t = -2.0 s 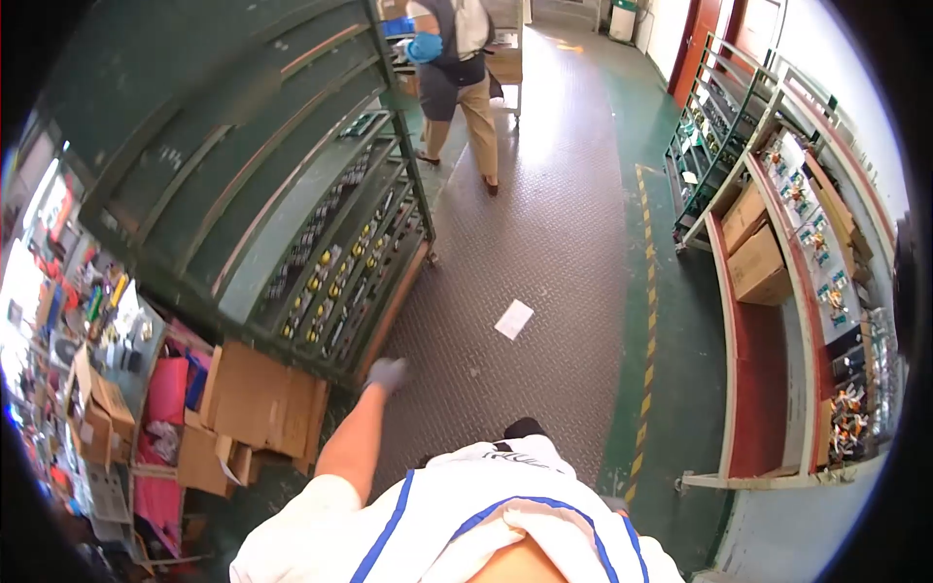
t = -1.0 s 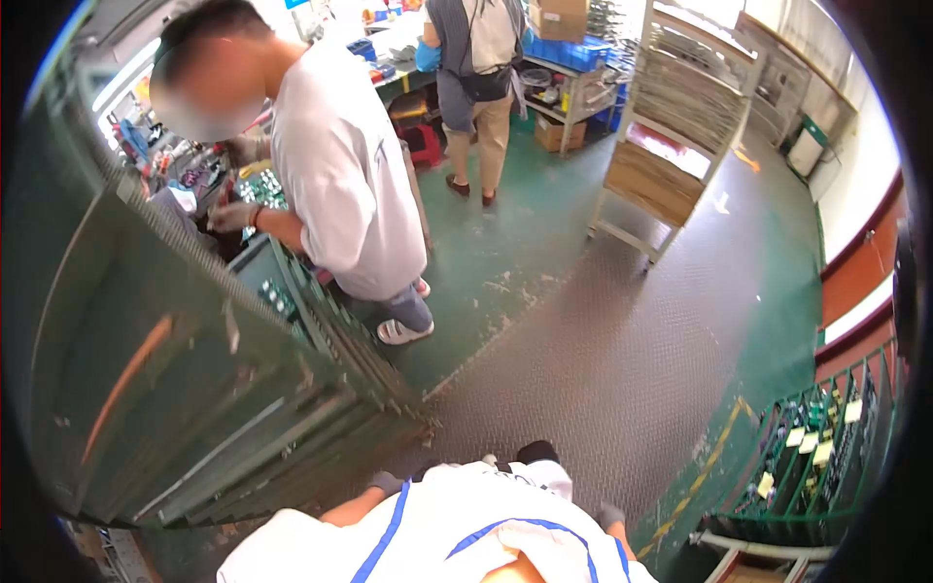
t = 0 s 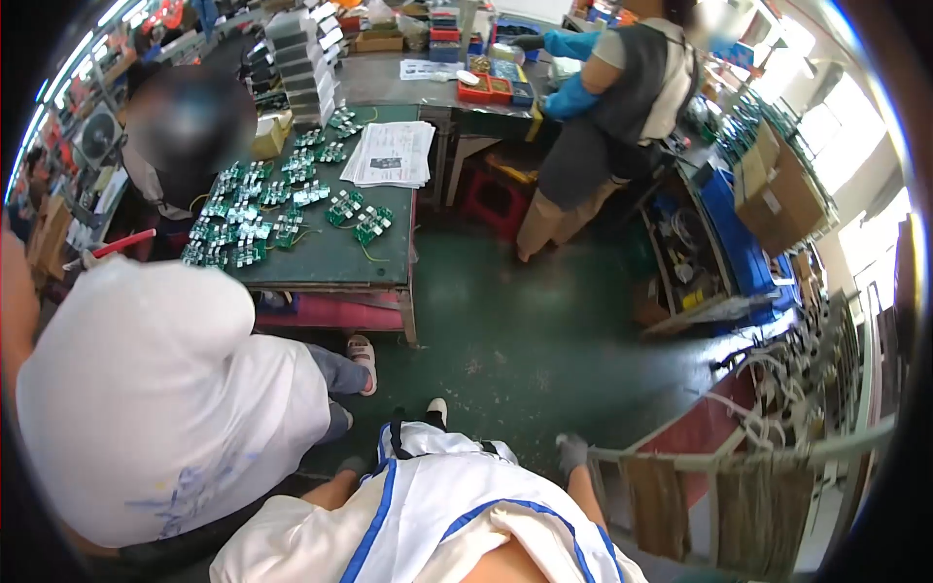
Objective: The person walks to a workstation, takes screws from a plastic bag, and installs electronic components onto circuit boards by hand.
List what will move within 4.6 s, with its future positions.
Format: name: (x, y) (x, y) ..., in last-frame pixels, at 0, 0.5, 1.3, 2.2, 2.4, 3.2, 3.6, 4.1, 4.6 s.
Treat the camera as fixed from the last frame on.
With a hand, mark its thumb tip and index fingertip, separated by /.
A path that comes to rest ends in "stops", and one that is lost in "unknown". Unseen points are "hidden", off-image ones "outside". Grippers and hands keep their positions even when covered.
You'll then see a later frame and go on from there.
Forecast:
small clear plastic bag of metal parts: hidden hidden hidden (433, 51) (458, 47) (514, 60) (518, 48) (473, 39) (431, 110)
left hand: (373, 462)/(361, 465) (459, 255)/(451, 258) (423, 69)/(418, 76) (434, 50)/(432, 50) (460, 45)/(460, 47) (519, 55)/(522, 56) (515, 51)/(516, 55) (372, 94)/(336, 112) (431, 102)/(434, 110)
right hand: (559, 449)/(559, 447) (602, 350)/(601, 351) (552, 173)/(553, 178) (522, 107)/(522, 109) (504, 67)/(505, 66) (523, 63)/(526, 63) (515, 52)/(513, 53) (472, 62)/(463, 62) (440, 109)/(436, 112)

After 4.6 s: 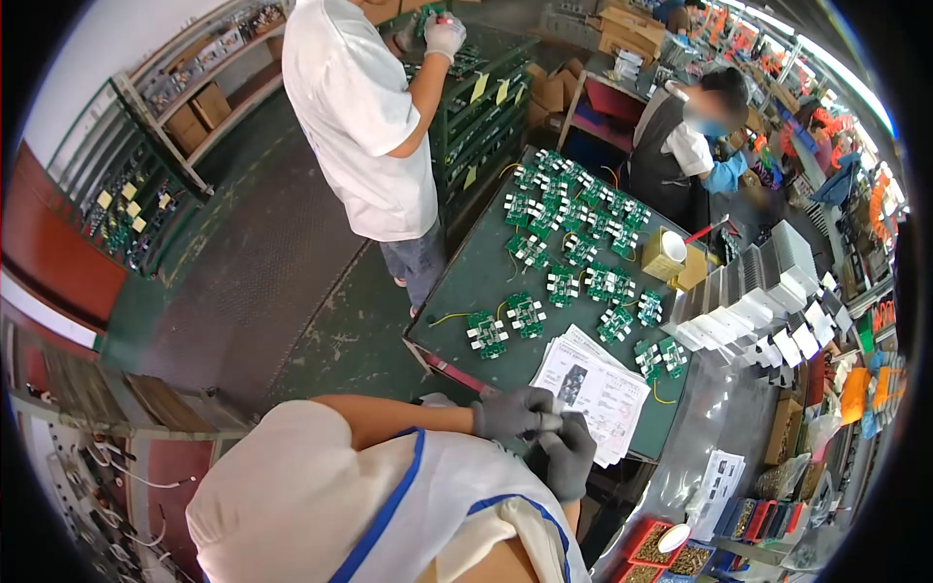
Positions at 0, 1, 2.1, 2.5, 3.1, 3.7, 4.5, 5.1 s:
small clear plastic bag of metal parts: (548, 424) (365, 324) hidden hidden (325, 267) (276, 261) (238, 203) (285, 135)
left hand: (559, 426)/(547, 428) (362, 319)/(363, 327) (357, 273)/(367, 262) (349, 284)/(359, 275) (323, 247)/(335, 259) (275, 250)/(287, 259) (243, 211)/(253, 210) (287, 140)/(291, 140)
right hand: (546, 439)/(546, 433) (378, 331)/(374, 331) (336, 275)/(346, 269) (349, 293)/(360, 288) (324, 274)/(328, 259) (270, 264)/(277, 261) (232, 199)/(236, 200) (275, 136)/(280, 137)

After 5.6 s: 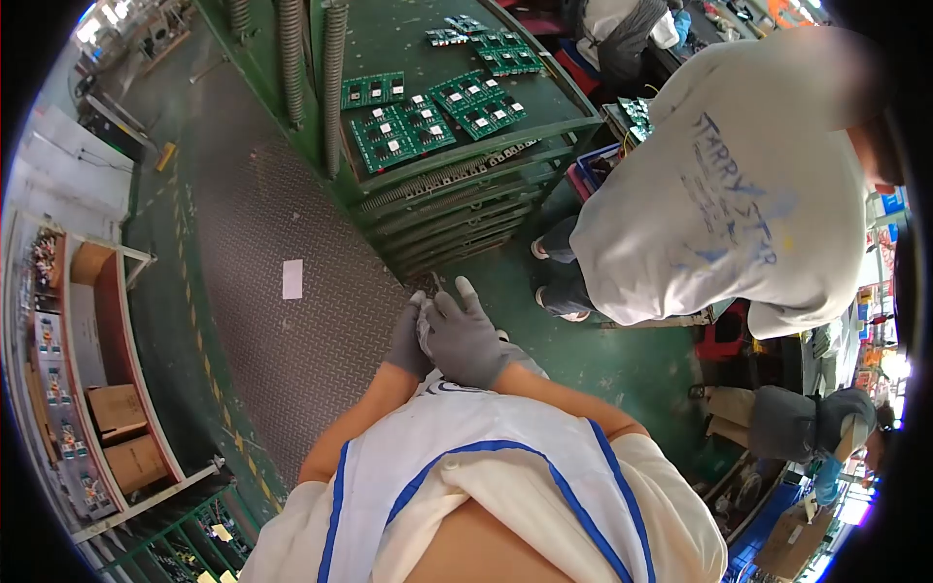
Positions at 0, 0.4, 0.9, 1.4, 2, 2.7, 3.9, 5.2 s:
small clear plastic bag of metal parts: (424, 324) (417, 279) (439, 207) (425, 213) (430, 204) (434, 196) (457, 180) (483, 168)
six-section green circuit board panel: (477, 103) (477, 103) (463, 103) (489, 70) (519, 38) (530, 44) (555, 58) (568, 82)
left hand: (415, 295)/(438, 296) (400, 229)/(409, 251) (419, 170)/(433, 188) (407, 171)/(418, 189) (417, 160)/(428, 177) (429, 150)/(437, 173) (465, 140)/(481, 144) (495, 126)/(509, 142)
right hand: (434, 333)/(428, 316) (464, 165)/(485, 131) (459, 116)/(478, 58) (494, 66)/(496, 41) (573, 23)/(488, 8) (585, 32)/(498, 17) (609, 53)/(538, 26) (619, 88)/(560, 49)

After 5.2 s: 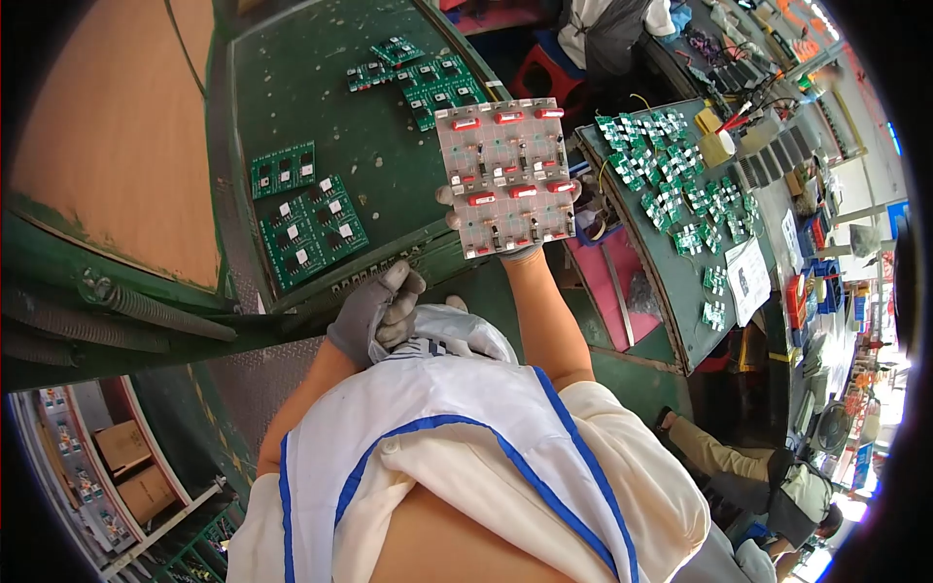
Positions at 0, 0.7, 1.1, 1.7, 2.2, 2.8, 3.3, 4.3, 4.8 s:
small clear plastic bag of metal parts: (382, 335) (370, 365) (343, 444) (342, 484) (398, 402) (408, 331) (372, 311) (482, 233) (426, 161)
six-section green circuit board panel: (506, 176) (434, 163) (416, 208) (402, 334) (494, 259) (438, 180) (431, 179) stops
left hand: (398, 264)/(417, 288) (359, 315)/(377, 326) (322, 399)/(338, 412) (327, 446)/(344, 450) (379, 351)/(400, 339) (384, 357)/(366, 314) (353, 336)/(338, 299) (457, 251)/(444, 222) (416, 173)/(408, 151)
right hand: (582, 187)/(491, 131) (445, 180)/(446, 104) (481, 213)/(372, 171) (471, 374)/(335, 329) (570, 261)/(459, 240) (448, 215)/(422, 123) (425, 248)/(412, 210) (512, 213)/(506, 209) (429, 155)/(426, 143)

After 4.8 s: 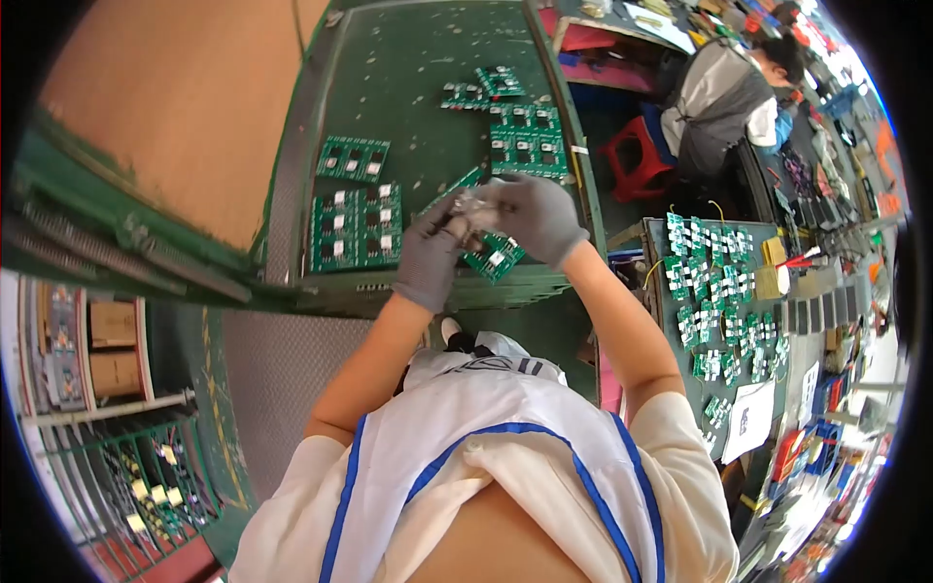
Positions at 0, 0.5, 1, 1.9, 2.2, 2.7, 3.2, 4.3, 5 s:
small clear plastic bag of metal parts: (478, 213) (442, 153) (447, 145) (431, 143) (428, 141) (437, 133) (425, 138) (440, 128) (440, 128)
three-section green circuit board strip: (351, 157) (351, 157) (351, 157) (351, 157) (351, 157) (351, 157) (351, 157) (350, 158) (386, 104)
left hand: (465, 220)/(466, 195) (426, 144)/(436, 136) (435, 143)/(439, 134) (434, 148)/(435, 143) (421, 136)/(424, 131) (420, 136)/(420, 131) (401, 139)/(417, 128) (288, 192)/(303, 185) (297, 128)/(376, 137)
right hand: (482, 209)/(484, 195) (448, 139)/(450, 138) (447, 140)/(447, 140) (444, 126)/(451, 127) (441, 129)/(446, 130) (442, 108)/(436, 102) (428, 118)/(425, 121) (358, 145)/(360, 144) (425, 75)/(417, 72)

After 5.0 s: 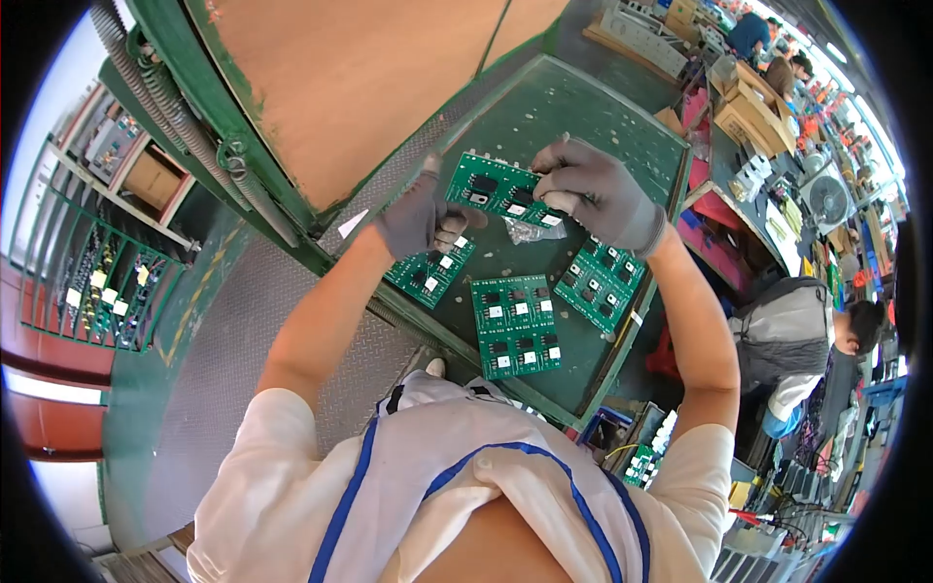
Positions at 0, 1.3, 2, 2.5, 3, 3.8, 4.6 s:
three-section green circuit board strip: (506, 191) (540, 266) (563, 300) (559, 295) (561, 296) (552, 301) (543, 299)
tiny metal component: hidden (629, 263) (617, 296) (626, 309) (580, 328) (578, 328) (566, 322)
left hand: (426, 149)/(482, 204) (495, 292)/(514, 228) (514, 308)/(552, 256) (512, 316)/(542, 250) (513, 318)/(535, 249) (513, 329)/(522, 258) (515, 334)/(509, 273)
right hand: (550, 197)/(546, 187) (635, 272)/(625, 259) (626, 304)/(629, 288) (625, 321)/(631, 307) (587, 340)/(590, 329) (586, 341)/(588, 328) (577, 342)/(578, 328)

